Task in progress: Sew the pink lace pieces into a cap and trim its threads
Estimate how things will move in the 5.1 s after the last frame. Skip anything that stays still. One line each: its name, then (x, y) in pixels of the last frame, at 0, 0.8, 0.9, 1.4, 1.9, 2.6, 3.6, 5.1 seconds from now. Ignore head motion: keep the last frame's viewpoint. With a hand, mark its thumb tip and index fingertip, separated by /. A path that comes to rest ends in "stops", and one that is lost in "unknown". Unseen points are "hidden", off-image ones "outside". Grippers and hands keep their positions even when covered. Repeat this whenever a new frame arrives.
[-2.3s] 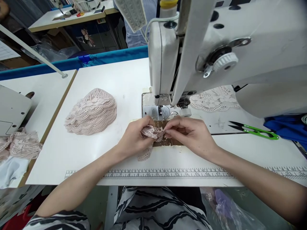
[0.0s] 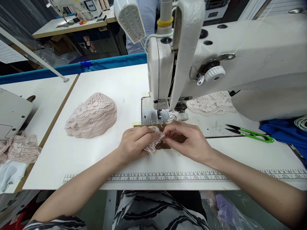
pink lace piece: (153, 141) (155, 148) (154, 149) (154, 150) (156, 142) (156, 137) (156, 137) (155, 120)
left hand: (153, 136)/(160, 136) (159, 142)/(162, 140) (159, 141)/(163, 139) (163, 148)/(162, 147) (158, 133)/(158, 119) (159, 134)/(163, 125) (158, 132)/(163, 123) (159, 123)/(155, 129)
right hand: (163, 137)/(164, 137) (168, 146)/(165, 157) (169, 149)/(167, 160) (170, 152)/(167, 157) (164, 125)/(163, 128) (170, 125)/(161, 122) (168, 125)/(163, 120) (164, 119)/(162, 120)

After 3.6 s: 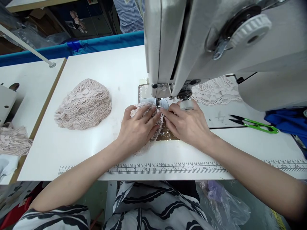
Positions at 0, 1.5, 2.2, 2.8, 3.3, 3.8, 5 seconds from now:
pink lace piece: (154, 128) (154, 110) (150, 114) (148, 110) (144, 107) (143, 104) (142, 102)
left hand: (157, 123)/(163, 114) (158, 113)/(154, 120) (153, 124)/(161, 119) (153, 121)/(161, 115) (155, 123)/(161, 115) (154, 124)/(159, 117) (156, 124)/(161, 114)
right hand: (168, 115)/(162, 110) (164, 109)/(162, 110) (171, 119)/(166, 123) (170, 117)/(165, 121) (168, 115)/(163, 117) (164, 120)/(163, 117) (164, 118)/(162, 113)

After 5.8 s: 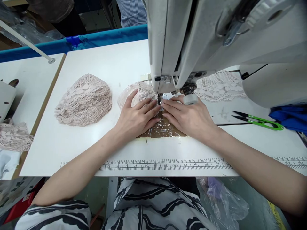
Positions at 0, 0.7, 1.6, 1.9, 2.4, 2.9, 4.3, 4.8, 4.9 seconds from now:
pink lace piece: (141, 93) (145, 96) (165, 111) (166, 113) (167, 113) (169, 109) (167, 104) stops
left hand: (159, 117)/(162, 107) (152, 110)/(153, 101) (151, 116)/(164, 113) (153, 119)/(164, 113) (157, 120)/(165, 112) (157, 118)/(165, 110) (158, 118)/(162, 110) (158, 120)/(163, 113) (158, 119)/(162, 113)
right hand: (166, 111)/(164, 104) (166, 113)/(160, 108) (171, 112)/(166, 109) (172, 109)/(164, 102) (170, 108)/(164, 103) (166, 122)/(164, 111) (170, 113)/(163, 116) (167, 116)/(162, 114) (167, 116)/(161, 114)

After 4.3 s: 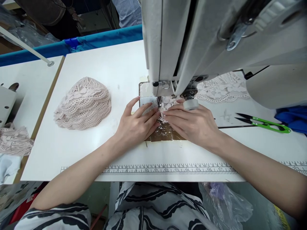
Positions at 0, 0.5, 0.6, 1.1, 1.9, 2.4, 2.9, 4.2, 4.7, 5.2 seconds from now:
pink lace piece: (167, 107) (168, 105) (168, 105) (169, 103) (169, 103) (168, 103) (171, 108) (102, 205) (20, 125) (80, 96)
left hand: (157, 121)/(162, 113) (158, 124)/(163, 116) (158, 123)/(162, 116) (156, 120)/(163, 112) (159, 117)/(162, 105) (158, 115)/(160, 103) (156, 122)/(163, 112) (110, 203)/(125, 171) outside/(8, 96) (67, 89)/(69, 82)
right hand: (170, 117)/(163, 119) (167, 119)/(162, 117) (167, 119)/(161, 117) (167, 118)/(161, 115) (165, 116)/(160, 109) (169, 113)/(161, 105) (168, 122)/(167, 125) (101, 200)/(93, 211) (49, 101)/(26, 82) (93, 82)/(90, 78)

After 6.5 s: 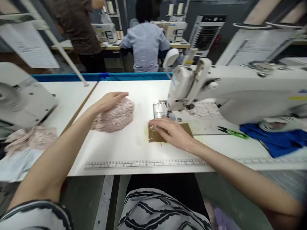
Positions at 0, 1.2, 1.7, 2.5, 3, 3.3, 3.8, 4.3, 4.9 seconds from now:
pink lace piece: (204, 111) (178, 155) (177, 151) (177, 152) (178, 153) (179, 153) (177, 155) (177, 155) (181, 152)
left hand: (129, 93)/(129, 97) (176, 136)/(170, 134) (173, 129)/(170, 129) (172, 130)/(170, 131) (175, 131)/(172, 131) (177, 134)/(175, 133) (176, 135)/(177, 134) (170, 134)/(168, 134) (175, 137)/(174, 131)
right hand: (159, 128)/(146, 125) (180, 136)/(175, 132) (179, 130)/(176, 128) (179, 132)/(178, 130) (180, 133)/(176, 131) (181, 132)/(177, 131) (182, 142)/(176, 147) (176, 128)/(175, 132) (174, 125)/(170, 123)

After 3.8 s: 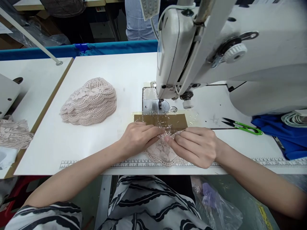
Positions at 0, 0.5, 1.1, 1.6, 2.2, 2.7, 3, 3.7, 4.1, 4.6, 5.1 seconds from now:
pink lace piece: (166, 149) (166, 148) (172, 140) (170, 133) (169, 130) (171, 130) (170, 129) (167, 122) (171, 117) (171, 111) (166, 117)
left hand: (161, 133)/(163, 132) (158, 128)/(155, 128) (162, 133)/(163, 124) (162, 126)/(163, 116) (163, 126)/(163, 113) (163, 125)/(164, 113) (162, 124)/(164, 111) (159, 139)/(158, 129) (157, 122)/(156, 121) (161, 115)/(148, 122) (158, 127)/(163, 123)
right hand: (170, 141)/(161, 146) (164, 122)/(163, 127) (163, 116)/(159, 114) (170, 119)/(164, 113) (168, 118)/(165, 109) (168, 118)/(165, 109) (168, 117)/(165, 108) (170, 134)/(169, 132) (171, 124)/(170, 122) (174, 111)/(167, 109) (171, 125)/(166, 128)

